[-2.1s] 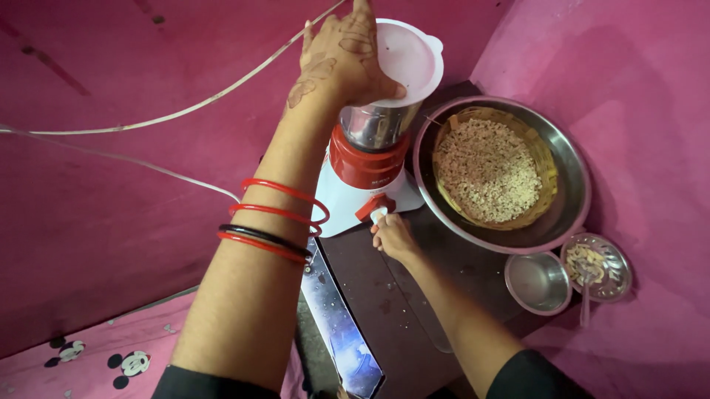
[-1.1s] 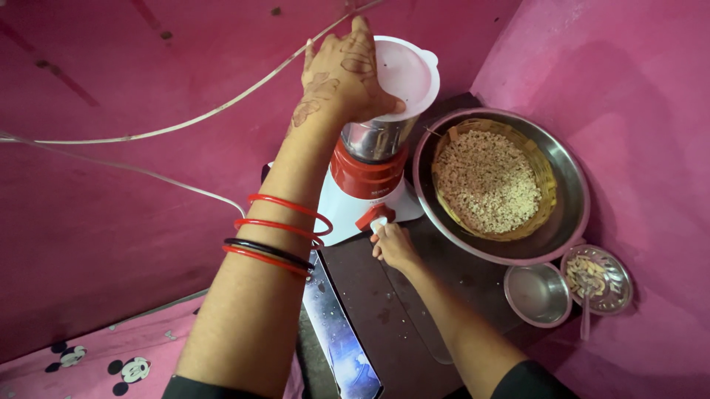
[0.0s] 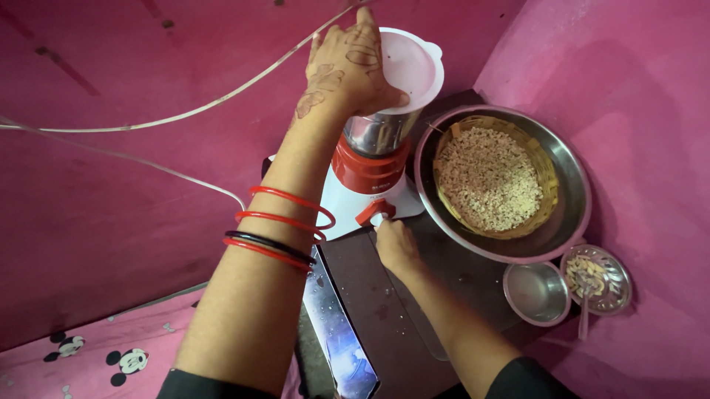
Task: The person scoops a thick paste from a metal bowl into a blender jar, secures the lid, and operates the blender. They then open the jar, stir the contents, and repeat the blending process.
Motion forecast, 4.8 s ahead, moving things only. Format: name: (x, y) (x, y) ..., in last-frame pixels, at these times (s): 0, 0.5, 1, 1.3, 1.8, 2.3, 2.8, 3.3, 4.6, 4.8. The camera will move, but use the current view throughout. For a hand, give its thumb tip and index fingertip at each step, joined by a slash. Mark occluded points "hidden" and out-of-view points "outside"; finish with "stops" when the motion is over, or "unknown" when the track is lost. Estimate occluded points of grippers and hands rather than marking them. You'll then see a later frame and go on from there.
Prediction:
steel blender jar: (380, 123) (379, 125) (382, 129) (382, 126) hidden hidden hidden (356, 121) (393, 282) (392, 284)
white plastic jar lid: (398, 70) (396, 72) (401, 73) (397, 68) (359, 39) (358, 47) (358, 54) (357, 61) (394, 274) (394, 276)
white blender control knob: (378, 219) (377, 220) (382, 222) (380, 220) (365, 214) stops
left hand: (403, 106)/(361, 9) (404, 107)/(363, 21) (407, 107)/(368, 27) (406, 106)/(360, 21) (389, 97)/(339, 24) (394, 100)/(345, 24) (398, 109)/(347, 24) (382, 125)/(277, 22) (401, 324)/(366, 250) (410, 323)/(366, 247)
right hand: (379, 228)/(381, 231) (376, 229)/(381, 232) (386, 235)/(383, 228) (377, 232)/(381, 228) outside outside outside (389, 44)/(422, 29) (417, 259)/(427, 236) (416, 256)/(426, 236)

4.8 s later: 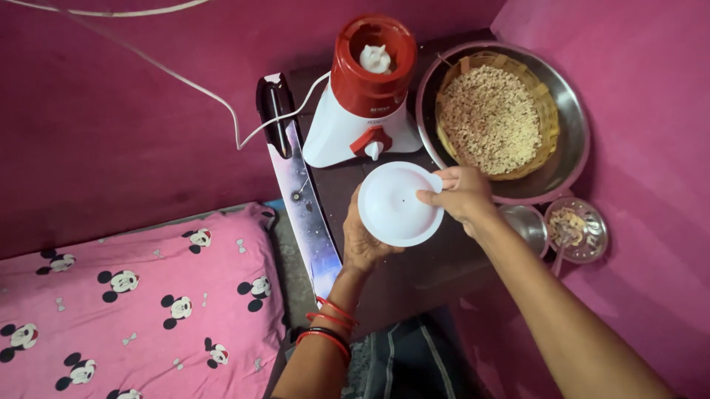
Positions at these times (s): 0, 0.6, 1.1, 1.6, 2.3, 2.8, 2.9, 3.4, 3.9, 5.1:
steel blender jar: (396, 215) (407, 212) (404, 201) (407, 199) (405, 196) (405, 202) (404, 196) (406, 209) (411, 211) (414, 230)
white plastic jar lid: (401, 204) (414, 202) (463, 250) (459, 233) stops
metal spoon: (561, 250) (561, 250) (561, 250) (561, 250) (553, 208) (431, 200) (420, 191) (445, 198) (416, 206) hidden
left hand: (410, 250)/(373, 179) (421, 237)/(382, 177) (413, 240)/(376, 178) (416, 242)/(377, 175) (412, 240)/(377, 171) (402, 244)/(382, 172) (357, 204)/(382, 166) (402, 250)/(382, 174) (408, 250)/(391, 178) (412, 249)/(429, 232)
right hand: (420, 195)/(431, 177) (450, 176)/(450, 173) (458, 283)/(458, 277) (517, 250)/(522, 251) (543, 254)/(541, 244) (427, 190)/(417, 183) (417, 199)/(409, 195) (455, 222)/(447, 199) (413, 215)/(405, 201) (435, 258)/(435, 260)

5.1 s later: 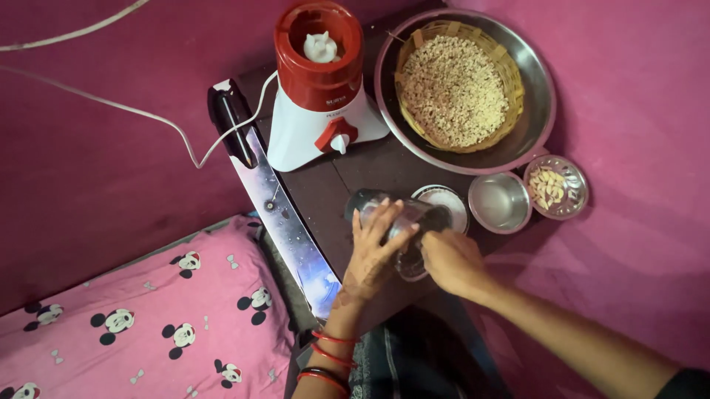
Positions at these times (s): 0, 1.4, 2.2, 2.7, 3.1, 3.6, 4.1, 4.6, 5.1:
steel blender jar: (399, 227) (381, 224) (370, 218) (363, 208) (354, 201) (359, 198) (371, 212) (376, 217) (381, 225)
metal spoon: hidden (404, 226) (374, 225) (391, 209) (361, 206) (383, 186) (379, 218) (384, 211) (390, 221)
left hand: (402, 247)/(415, 226) (384, 252)/(351, 210) (387, 250)/(336, 217) (384, 249)/(326, 206) (374, 234)/(329, 197) (340, 210)/(334, 189) (338, 223)/(344, 196) (386, 242)/(349, 220) (381, 248)/(348, 225)
right hand: (427, 250)/(428, 252) (430, 244)/(422, 227) (386, 221)/(388, 222) (409, 210)/(411, 213) (374, 201)/(376, 199) (405, 196)/(406, 197) (403, 228)/(398, 223) (404, 208)/(390, 191) (425, 247)/(404, 224)

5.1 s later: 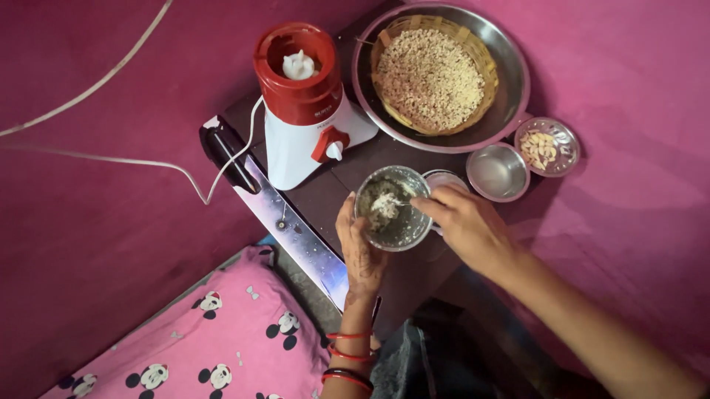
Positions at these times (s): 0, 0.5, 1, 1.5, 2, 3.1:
steel blender jar: (393, 208) (400, 206) (406, 204) (409, 200) (405, 197) (392, 167)
metal spoon: (401, 203) (413, 200) (399, 200) (433, 214) (448, 198) (549, 177)
left hand: (396, 232)/(362, 213) (399, 229)/(373, 212) (401, 228)/(376, 204) (410, 224)/(380, 203) (402, 220)/(377, 198) (420, 205)/(345, 166)
right hand: (440, 220)/(415, 202) (439, 220)/(428, 202) (428, 219)/(403, 200) (472, 234)/(449, 208) (487, 231)/(475, 209) (562, 207)/(556, 210)

